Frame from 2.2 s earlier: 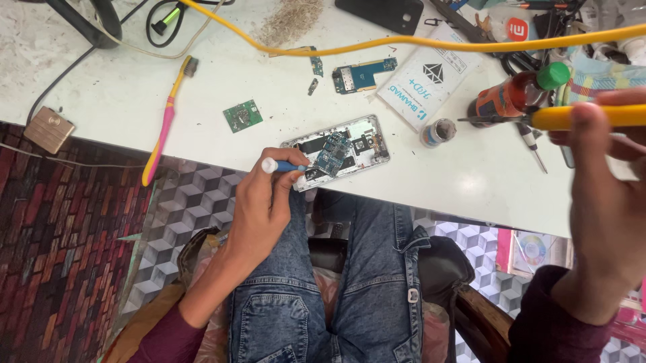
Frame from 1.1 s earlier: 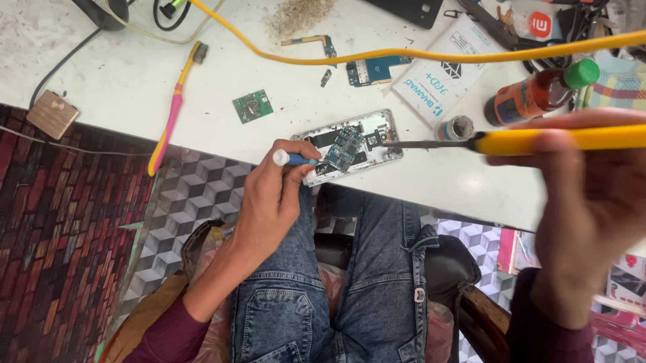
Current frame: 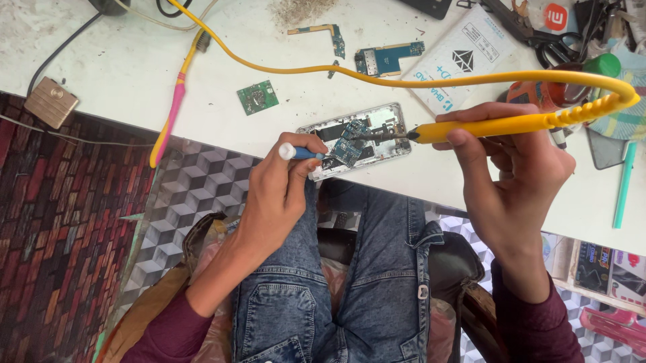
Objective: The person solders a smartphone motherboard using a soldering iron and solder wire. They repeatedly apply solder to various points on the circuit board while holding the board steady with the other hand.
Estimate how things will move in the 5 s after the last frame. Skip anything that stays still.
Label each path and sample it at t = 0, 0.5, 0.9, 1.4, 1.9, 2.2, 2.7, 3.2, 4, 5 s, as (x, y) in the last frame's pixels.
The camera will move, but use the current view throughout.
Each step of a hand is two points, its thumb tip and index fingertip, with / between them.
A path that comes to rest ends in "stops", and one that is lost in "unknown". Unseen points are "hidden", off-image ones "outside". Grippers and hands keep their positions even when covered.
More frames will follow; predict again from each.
yellow soldering iron: (472, 129) (470, 130) (472, 131) (474, 128) (471, 129) (473, 130) (476, 134) (483, 129) (461, 151) (479, 132)
blue screwdriver with white cap: (305, 153) (304, 155) (305, 153) (305, 154) (304, 155) (305, 153) (303, 152) (290, 143) (290, 139) (289, 137)
left hand: (306, 156)/(317, 150) (306, 156)/(317, 149) (307, 157)/(317, 151) (308, 156)/(316, 152) (309, 158)/(316, 150) (304, 155)/(316, 149) (307, 152)/(315, 148) (292, 144)/(297, 136) (292, 140)/(296, 134) (291, 138)/(294, 132)
right hand: (455, 127)/(471, 110) (452, 128)/(470, 111) (453, 133)/(469, 109) (464, 132)/(477, 108) (457, 134)/(468, 109) (456, 132)/(467, 117) (454, 137)/(457, 116) (465, 135)/(470, 121) (452, 162)/(447, 143) (471, 141)/(471, 120)

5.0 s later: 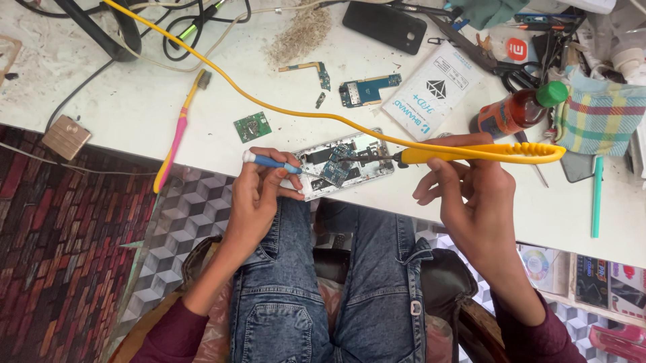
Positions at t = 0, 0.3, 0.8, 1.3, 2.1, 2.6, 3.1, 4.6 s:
blue screwdriver with white cap: (280, 165) (280, 167) (286, 168) (296, 174) (302, 181) (303, 185) (306, 187) (317, 165)
left hand: (282, 166)/(284, 160) (284, 166)/(287, 161) (286, 168)/(297, 161) (295, 176)/(304, 161) (300, 183)/(313, 157) (303, 184)/(316, 168) (305, 186)/(319, 170) (323, 173)/(305, 143)
right hand: (438, 163)/(436, 145) (440, 161)/(446, 140) (430, 161)/(427, 147) (429, 161)/(427, 146) (428, 162)/(422, 146) (427, 162)/(422, 146) (427, 163)/(424, 146) (419, 166)/(421, 151)

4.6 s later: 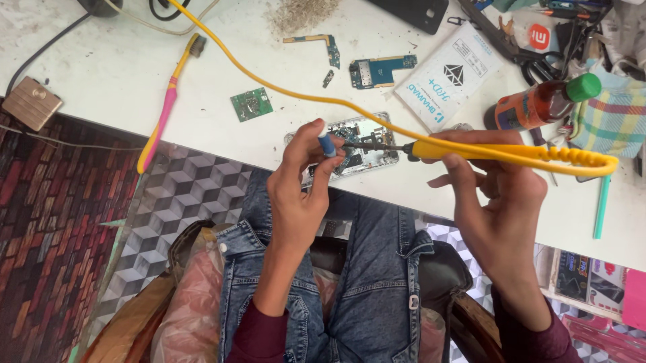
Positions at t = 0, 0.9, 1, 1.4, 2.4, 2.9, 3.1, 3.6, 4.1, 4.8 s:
yellow soldering iron: (470, 151) (468, 162) (466, 165) (471, 159) (467, 172) (461, 191) (459, 198) (455, 201) (485, 179) (578, 140)
blue screwdriver with white cap: (328, 146) (318, 154) (316, 154) stops
left hand: (332, 156)/(318, 120) (322, 163)/(298, 131) (320, 162)/(294, 129) (319, 163)/(293, 131) (321, 163)/(294, 130) (319, 163)/(292, 129) (320, 163)/(293, 130) (318, 161)/(291, 129) stops
right hand: (448, 156)/(452, 139) (447, 168)/(468, 149) (444, 172)/(467, 156) (448, 166)/(467, 148) (426, 180)/(431, 155) (419, 187)/(421, 165) (419, 190)/(421, 172) (412, 192)/(413, 175) (445, 176)/(443, 155) (548, 141)/(553, 143)

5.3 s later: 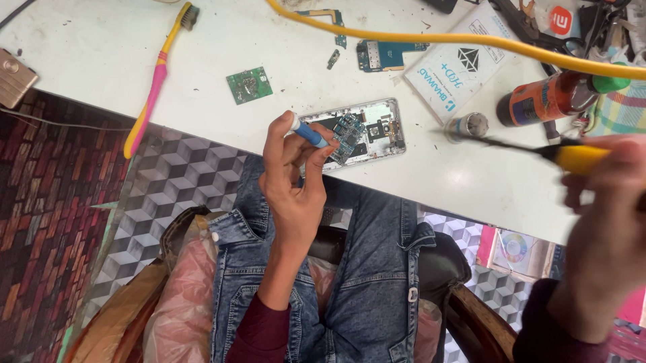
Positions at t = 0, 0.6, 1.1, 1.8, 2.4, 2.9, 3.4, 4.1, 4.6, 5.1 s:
yellow soldering iron: (601, 161) (488, 151) (483, 152) (481, 129) stops
right hand: (618, 163)/(584, 166) (462, 131)/(456, 133) (457, 136)/(452, 132) (446, 116)/(442, 120) (434, 121)/(436, 116) (429, 125)/(428, 116) stops

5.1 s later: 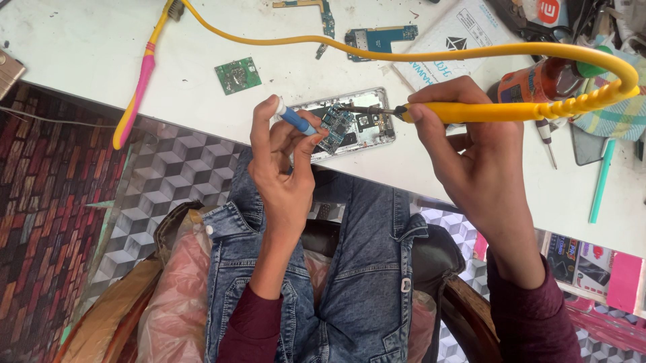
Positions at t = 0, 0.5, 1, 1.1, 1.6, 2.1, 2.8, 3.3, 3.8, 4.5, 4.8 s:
yellow soldering iron: (466, 112) (466, 112) (461, 114) (458, 115) (453, 114) (456, 115) (459, 120) (460, 132) (544, 122) (485, 131) (492, 126)
blue screwdriver with white cap: (299, 122) (311, 128) (329, 135) (329, 141) (334, 137) (330, 135) (328, 135) (328, 138) (310, 132) (295, 130) (294, 131)
left hand: (308, 133)/(275, 95) (314, 138)/(301, 104) (326, 145)/(331, 127) (323, 143)/(333, 130) (327, 145)/(336, 127) (326, 142)/(327, 125) (327, 140)/(328, 122) (329, 140)/(324, 122) (310, 138)/(305, 114) (297, 139)/(285, 111) (297, 139)/(280, 114)
right hand: (416, 113)/(415, 104) (414, 112)/(414, 103) (412, 113)/(412, 104) (409, 112)/(409, 103) (408, 112)/(409, 102) (410, 112)/(409, 102) (414, 117)/(416, 106) (418, 125)/(418, 115) (516, 104)/(504, 107) (452, 119)/(445, 120) (464, 113)/(455, 116)

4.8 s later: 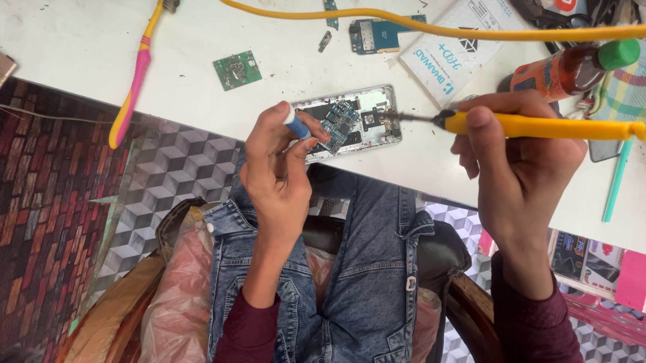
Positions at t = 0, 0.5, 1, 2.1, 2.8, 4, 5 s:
yellow soldering iron: (510, 125) (502, 122) (501, 127) (505, 129) (532, 125) (596, 100) (481, 145)
blue screwdriver with white cap: (299, 128) (302, 128) (294, 123) hidden hidden (287, 127) (306, 143)
small blue motherboard: (339, 126) (339, 126) (335, 126) (326, 134) (339, 136) stops
opened white smartphone chassis: (342, 124) (342, 124) (331, 126) (321, 135) (321, 133) (343, 130) (343, 130)
left hand: (302, 136)/(285, 110) (305, 136)/(289, 110) (300, 131)/(275, 103) (323, 155)/(316, 110) (319, 168)/(307, 116) (300, 130)/(289, 90) (313, 136)/(323, 124)
right hand: (480, 111)/(469, 114) (470, 105)/(459, 109) (474, 107)/(462, 113) (486, 108)/(469, 118) (535, 102)/(508, 122) (579, 93)/(573, 105) (446, 126)/(442, 129)

